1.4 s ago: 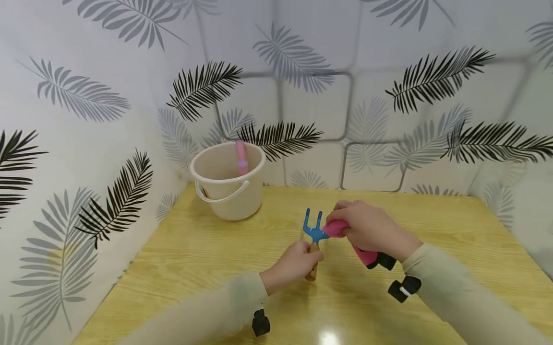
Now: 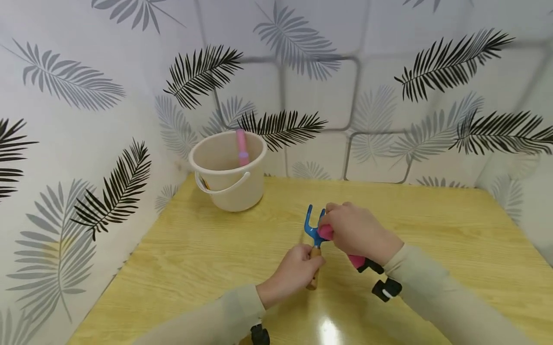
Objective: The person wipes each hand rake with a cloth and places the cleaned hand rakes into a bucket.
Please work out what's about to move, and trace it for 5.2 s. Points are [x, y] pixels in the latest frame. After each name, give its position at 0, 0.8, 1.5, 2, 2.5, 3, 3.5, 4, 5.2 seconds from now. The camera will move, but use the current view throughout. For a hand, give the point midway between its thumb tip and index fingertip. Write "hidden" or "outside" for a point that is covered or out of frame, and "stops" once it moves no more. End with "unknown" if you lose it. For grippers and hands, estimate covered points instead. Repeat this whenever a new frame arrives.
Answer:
pink cloth with black trim: [342, 243] [341, 247] [336, 241] [345, 246] [355, 210] [330, 231] [329, 228] [339, 231] [343, 237]
right hand: [323, 229] [325, 229] [324, 224] [328, 228] [334, 211] [314, 222] [315, 220] [324, 226] [329, 231]

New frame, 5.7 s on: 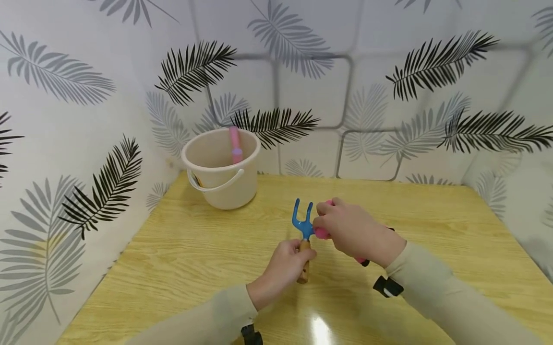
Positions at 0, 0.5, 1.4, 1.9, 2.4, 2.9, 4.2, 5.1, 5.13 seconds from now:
blue hand rake with wooden handle: [306, 239] [308, 245] [312, 248] [315, 250] [311, 248] [314, 247] [309, 249] [298, 232] [297, 232]
pink cloth with black trim: [337, 233] [351, 211] [336, 231] [329, 238] [330, 237] [330, 242] [335, 253] [350, 232] [349, 231]
left hand: [314, 247] [312, 253] [317, 258] [318, 259] [315, 257] [317, 256] [316, 252] [302, 234] [303, 234]
right hand: [326, 226] [332, 215] [321, 228] [317, 231] [315, 225] [315, 230] [316, 234] [327, 211] [327, 211]

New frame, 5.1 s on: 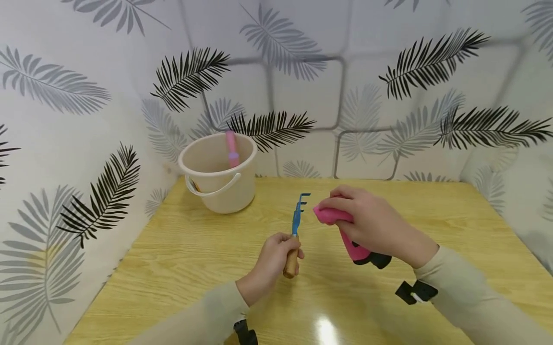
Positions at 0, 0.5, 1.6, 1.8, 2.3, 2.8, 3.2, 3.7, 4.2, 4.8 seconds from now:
blue hand rake with wooden handle: [295, 234] [297, 240] [303, 240] [302, 241] [302, 244] [301, 243] [308, 243] [305, 245] [306, 254] [303, 240]
pink cloth with black trim: [346, 232] [324, 247] [333, 230] [332, 226] [322, 230] [319, 245] [323, 224] [320, 234] [315, 228] [324, 234]
left hand: [300, 236] [309, 239] [312, 241] [310, 239] [310, 244] [311, 242] [316, 247] [312, 252] [312, 255] [311, 246]
right hand: [323, 212] [305, 227] [316, 212] [316, 207] [305, 214] [303, 224] [307, 212] [307, 229] [298, 227] [308, 222]

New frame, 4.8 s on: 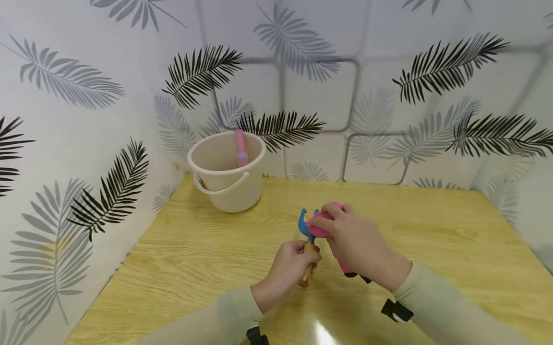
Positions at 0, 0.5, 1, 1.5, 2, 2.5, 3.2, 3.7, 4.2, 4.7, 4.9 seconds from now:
blue hand rake with wooden handle: [310, 242] [309, 242] [309, 245] [309, 248] [310, 247] [316, 253] [320, 252] [318, 251] [313, 251] [310, 250] [313, 241]
left hand: [318, 248] [316, 249] [318, 254] [318, 256] [319, 257] [321, 264] [324, 260] [320, 261] [316, 258] [315, 251] [317, 248]
right hand: [316, 225] [319, 228] [322, 229] [325, 228] [319, 224] [319, 228] [328, 226] [316, 231] [312, 234] [312, 233] [313, 222]

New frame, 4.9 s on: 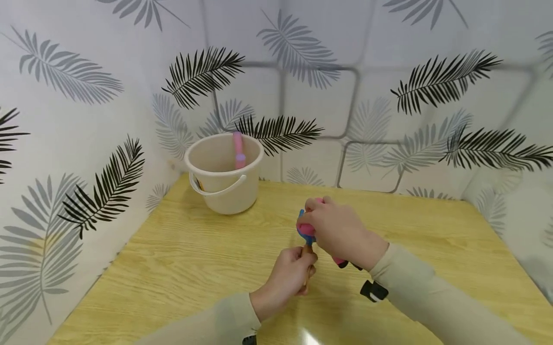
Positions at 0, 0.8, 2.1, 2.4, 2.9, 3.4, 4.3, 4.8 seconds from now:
blue hand rake with wooden handle: [308, 245] [302, 241] [308, 250] [319, 256] [316, 252] [307, 260] [304, 242] [311, 242]
pink cloth with black trim: [324, 238] [327, 252] [332, 252] [332, 233] [322, 233] [326, 249] [327, 252] [335, 247]
left hand: [313, 253] [309, 249] [314, 260] [321, 265] [320, 261] [318, 264] [315, 251] [319, 248]
right hand: [309, 226] [314, 229] [318, 235] [317, 223] [307, 225] [307, 242] [311, 232] [320, 227]

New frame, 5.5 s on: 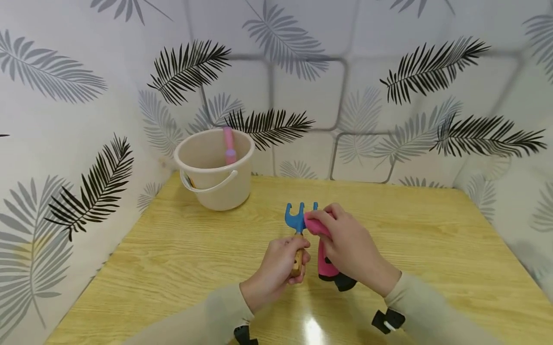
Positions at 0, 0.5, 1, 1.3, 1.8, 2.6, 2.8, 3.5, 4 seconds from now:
blue hand rake with wooden handle: [299, 234] [302, 241] [306, 242] [309, 246] [312, 246] [304, 257] [300, 246] [299, 234] [302, 238]
pink cloth with black trim: [324, 241] [332, 238] [327, 235] [324, 230] [320, 218] [314, 226] [314, 241] [320, 240] [329, 239]
left hand: [308, 241] [310, 250] [313, 252] [314, 255] [315, 255] [307, 248] [304, 243] [307, 240] [309, 244]
right hand: [313, 218] [319, 218] [314, 220] [311, 221] [301, 216] [295, 229] [300, 231] [307, 221] [316, 222]

